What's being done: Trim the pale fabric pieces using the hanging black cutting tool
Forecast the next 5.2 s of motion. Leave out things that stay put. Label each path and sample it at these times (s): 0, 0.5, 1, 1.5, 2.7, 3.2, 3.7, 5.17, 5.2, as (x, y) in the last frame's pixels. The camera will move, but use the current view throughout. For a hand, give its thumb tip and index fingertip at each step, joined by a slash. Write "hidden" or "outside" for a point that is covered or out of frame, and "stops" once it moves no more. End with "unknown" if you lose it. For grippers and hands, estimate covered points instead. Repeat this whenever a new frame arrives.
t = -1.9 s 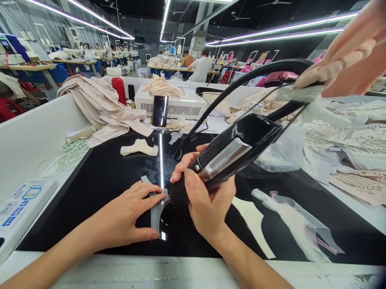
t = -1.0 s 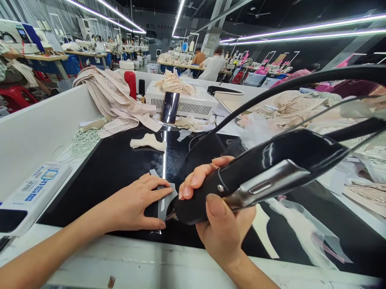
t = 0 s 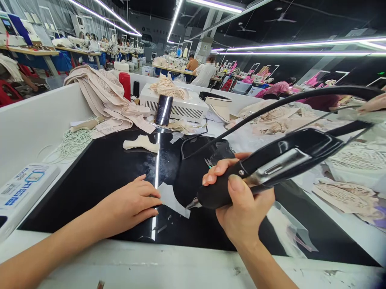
black handheld cutting tool: (271, 167) (254, 166) (247, 164) (247, 172) (273, 173) (266, 173) (284, 172) (263, 154) (262, 152)
sheer Y-shaped fabric piece: (169, 197) (167, 199) (166, 202) (163, 207) (167, 211) (167, 211) (171, 206) (161, 207) (161, 207)
left hand: (155, 210)/(162, 209) (156, 219)/(167, 218) (159, 216)/(171, 217) (154, 231)/(170, 215) (161, 232)/(179, 213) (160, 232)/(179, 213) (163, 221)/(180, 209) (156, 194)/(156, 196) (156, 193)/(156, 197)
right hand: (224, 170)/(238, 157) (209, 172)/(220, 157) (202, 170)/(216, 159) (194, 181)/(212, 166) (224, 177)/(237, 162) (212, 176)/(233, 164) (234, 172)/(254, 161) (232, 166)/(251, 150) (232, 167)/(258, 148)

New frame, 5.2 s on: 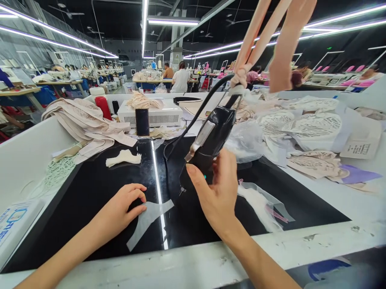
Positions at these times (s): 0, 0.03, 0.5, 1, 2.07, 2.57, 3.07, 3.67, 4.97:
black handheld cutting tool: (208, 146) (208, 145) (229, 145) stops
sheer Y-shaped fabric piece: (150, 215) (150, 215) (145, 213) (135, 172) (128, 157) hidden hidden hidden hidden
sheer Y-shaped fabric piece: hidden hidden hidden hidden hidden hidden (219, 206) (218, 205) (259, 198)
left hand: (143, 203)/(144, 206) (143, 203)/(144, 206) (142, 199)/(144, 204) (131, 175)/(131, 165) unknown
right hand: (189, 162)/(201, 145) (189, 162)/(205, 142) (150, 201)/(146, 201) (141, 167)/(139, 172) (129, 157)/(131, 152) (147, 219)/(146, 226) (231, 216)/(226, 214) (229, 214)/(220, 219) (297, 183)/(263, 188)

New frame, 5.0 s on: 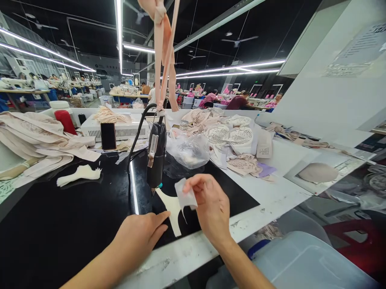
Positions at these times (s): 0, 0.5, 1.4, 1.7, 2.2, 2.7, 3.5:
sheer Y-shaped fabric piece: (185, 193) (150, 237) (109, 229) (105, 233) (96, 254) (93, 246) (111, 226)
left hand: (161, 224)/(167, 214) (151, 219)/(148, 224) (104, 215)/(96, 224) (104, 213)/(99, 221) (94, 232)/(89, 239) (90, 232)/(85, 240) (106, 238)/(119, 227)
right hand: (204, 178)/(189, 185) (156, 213)/(154, 215) (130, 227)/(127, 227) (122, 239)/(115, 239) (114, 225)/(108, 224) (108, 231)/(114, 232) (136, 219)/(124, 215)

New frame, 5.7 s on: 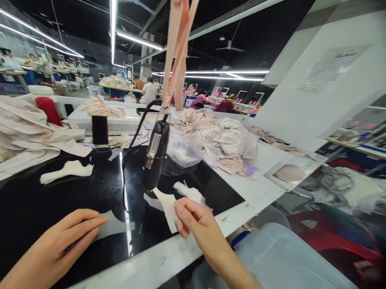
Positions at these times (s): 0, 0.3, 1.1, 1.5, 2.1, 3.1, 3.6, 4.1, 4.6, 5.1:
sheer Y-shaped fabric piece: (110, 225) (87, 232) stops
sheer white mesh piece: (166, 206) (118, 226) (123, 248) (114, 253) (117, 226) (108, 224) (117, 218) (119, 211) (120, 213) (83, 243)
left hand: (99, 235)/(108, 221) (101, 246)/(105, 231) (104, 245)/(104, 254) (104, 243)/(102, 252) (104, 227)/(93, 234) (93, 208)/(83, 225) (96, 214)/(90, 223) (93, 212)/(87, 220) (91, 213)/(85, 221) (73, 238)/(70, 236)
right hand: (174, 200)/(178, 222) (127, 212)/(136, 241) (137, 217)/(130, 215) (114, 250)/(114, 250) (132, 226)/(145, 235) (127, 233)/(142, 244) (138, 221)/(144, 230) (139, 217)/(146, 226) (141, 220)/(147, 227) (147, 214)/(134, 224)

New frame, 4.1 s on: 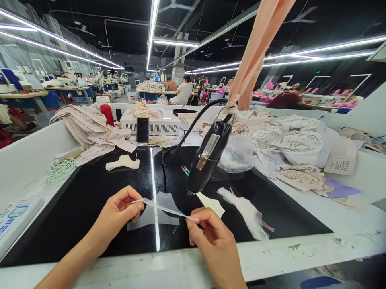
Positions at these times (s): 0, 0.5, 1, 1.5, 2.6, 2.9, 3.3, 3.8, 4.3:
sheer Y-shaped fabric piece: (154, 217) (154, 217) (154, 217) (154, 217) (154, 217) (154, 217) (150, 200) stops
sheer white mesh piece: (166, 206) (167, 208) (144, 225) (152, 231) (157, 217) stops
left hand: (145, 202)/(140, 207) (144, 201)/(139, 208) (138, 218)/(134, 217) (140, 206)/(144, 223) (155, 207)/(150, 217) (150, 207)/(147, 207) (145, 210)/(143, 218) (146, 215)/(144, 222) (144, 212)/(143, 221)
right hand: (186, 217)/(193, 228) (188, 220)/(193, 229) (197, 216)/(180, 222) (164, 215)/(161, 224) (162, 214)/(158, 219) (165, 210)/(156, 211) (165, 210)/(157, 210) (164, 210)/(158, 214) (164, 211)/(158, 213)

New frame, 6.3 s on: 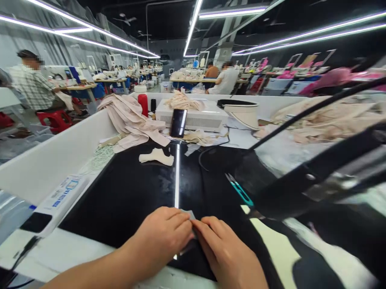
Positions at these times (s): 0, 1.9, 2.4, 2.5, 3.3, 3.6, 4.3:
black handheld cutting tool: (320, 177) hidden (270, 180) (269, 181) (263, 181) (260, 180) (244, 179)
sheer Y-shaped fabric piece: (189, 217) (207, 244) (206, 247) stops
sheer white mesh piece: (189, 218) (208, 245) (207, 250) stops
left hand: (197, 232)/(195, 228) (206, 256)/(195, 243) (202, 257)/(199, 244) (200, 257)/(199, 245) (200, 256)/(196, 245) stops

